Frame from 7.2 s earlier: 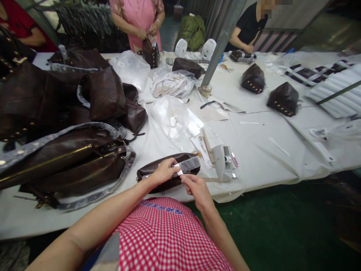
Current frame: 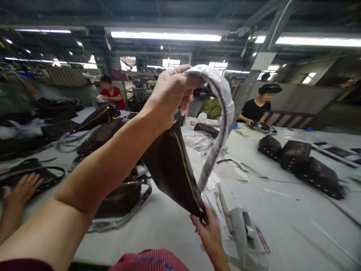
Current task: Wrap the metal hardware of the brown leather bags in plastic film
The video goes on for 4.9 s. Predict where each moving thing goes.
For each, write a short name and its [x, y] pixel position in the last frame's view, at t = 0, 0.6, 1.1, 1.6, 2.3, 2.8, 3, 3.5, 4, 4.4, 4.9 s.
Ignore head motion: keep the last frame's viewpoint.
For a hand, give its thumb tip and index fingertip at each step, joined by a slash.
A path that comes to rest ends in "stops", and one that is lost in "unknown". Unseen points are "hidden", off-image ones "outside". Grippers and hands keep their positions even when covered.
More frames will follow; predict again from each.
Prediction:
brown leather bag with studded strap: [172, 169] [175, 216] [160, 217] [164, 210] [167, 212] [160, 214] [162, 211] [178, 216] [176, 212] [167, 201] [169, 203]
left hand: [196, 82]/[192, 86] [148, 186]/[145, 183] [132, 193]/[129, 193] [141, 187]/[138, 187] [149, 187]/[148, 183] [141, 185]/[139, 181] [139, 192]/[139, 186] [213, 200]/[222, 196] [211, 221]/[218, 205] [207, 223]/[210, 220] [207, 198]/[210, 210]
right hand: [193, 214]/[201, 201] [206, 250]/[207, 237] [203, 247]/[203, 236] [207, 253]/[208, 250] [208, 261]/[205, 263] [197, 241]/[198, 234] [213, 233]/[210, 230] [235, 221]/[225, 213] [219, 224]/[219, 219] [224, 214]/[228, 215] [217, 217]/[214, 207]

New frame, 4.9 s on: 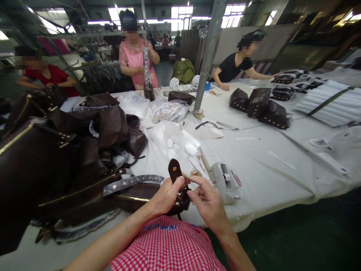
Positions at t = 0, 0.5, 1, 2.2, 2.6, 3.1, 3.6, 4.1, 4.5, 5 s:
brown leather bag with studded strap: [141, 197] [140, 196] [141, 196] [148, 201] [155, 205] [155, 204] [154, 198] [151, 197] stops
left hand: [181, 176]/[187, 185] [189, 204]/[192, 175] [177, 192]/[176, 193] [142, 154]/[136, 142] [142, 219]/[150, 189] [145, 208]/[148, 196] [145, 202]/[148, 191] [164, 218]/[167, 213] [185, 203]/[183, 210] [183, 204]/[185, 207]
right hand: [194, 190]/[190, 180] [198, 194]/[194, 186] [205, 191]/[203, 191] [227, 207]/[224, 208] [222, 224]/[221, 225] [174, 208]/[172, 193] [177, 194]/[179, 183] [181, 202]/[183, 207] [177, 205]/[177, 212] [188, 173]/[188, 178]

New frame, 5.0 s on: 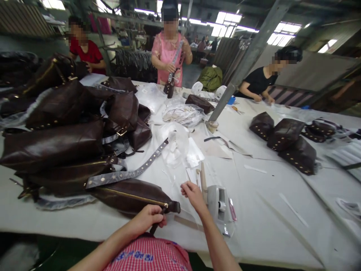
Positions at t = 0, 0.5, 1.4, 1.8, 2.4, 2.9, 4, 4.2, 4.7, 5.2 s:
brown leather bag with studded strap: [133, 197] [137, 193] [136, 190] [136, 195] [137, 193] [136, 197] [126, 187] [126, 186] [136, 195] [133, 196]
small clear plastic film sleeve: hidden hidden [177, 187] [165, 207] [155, 216] [155, 215] [154, 220] [153, 219] [158, 218] [152, 211]
small piece of clear tape: hidden hidden hidden hidden hidden hidden hidden [192, 186] [182, 177] [154, 202]
left hand: [164, 218]/[165, 222] [162, 217]/[161, 218] [165, 208]/[163, 200] [166, 201]/[169, 204] [157, 213]/[155, 214] [157, 205]/[149, 215] [191, 192]/[189, 188] [190, 188]/[189, 188] [183, 184]/[178, 186] [153, 206]/[153, 208]
right hand: [181, 185]/[179, 191] [174, 167]/[170, 163] [178, 187]/[175, 188] [167, 224]/[162, 221] [161, 199]/[158, 202] [158, 205]/[161, 209] [159, 206]/[160, 207] [159, 204]/[158, 203] [161, 199]/[165, 203] [154, 200]/[158, 204]

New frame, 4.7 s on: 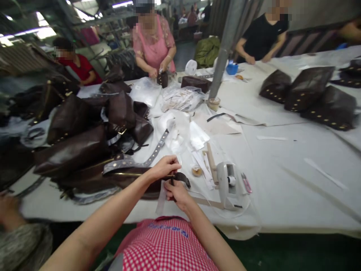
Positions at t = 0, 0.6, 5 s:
brown leather bag with studded strap: [138, 183] [138, 185] [134, 195]
small clear plastic film sleeve: [162, 199] [156, 195] [166, 193]
small piece of clear tape: [179, 160] [157, 187] hidden
left hand: [180, 166]/[176, 169] [157, 190]/[158, 192] [162, 172]/[162, 168]
right hand: [161, 183]/[168, 187] [155, 185]/[162, 188] [173, 182]/[171, 176]

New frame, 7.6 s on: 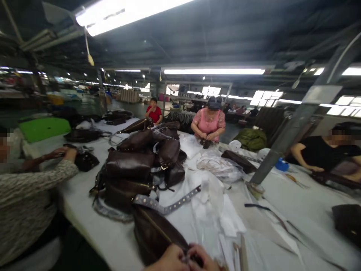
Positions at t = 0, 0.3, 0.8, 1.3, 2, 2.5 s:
brown leather bag with studded strap: [157, 235] [164, 227] [164, 226] stops
small clear plastic film sleeve: [186, 260] [188, 255] [189, 252] [189, 253] [186, 256] outside
left hand: [195, 256]/[192, 257] [190, 260]/[189, 264] [191, 258]/[190, 263] [190, 258]/[188, 261] [192, 263]/[188, 267] [191, 261]/outside
right hand: [189, 255]/[188, 253] [196, 256]/[192, 249] [194, 256]/[192, 251] [194, 251]/[190, 248] [195, 258]/[192, 252] [192, 259]/[195, 259]

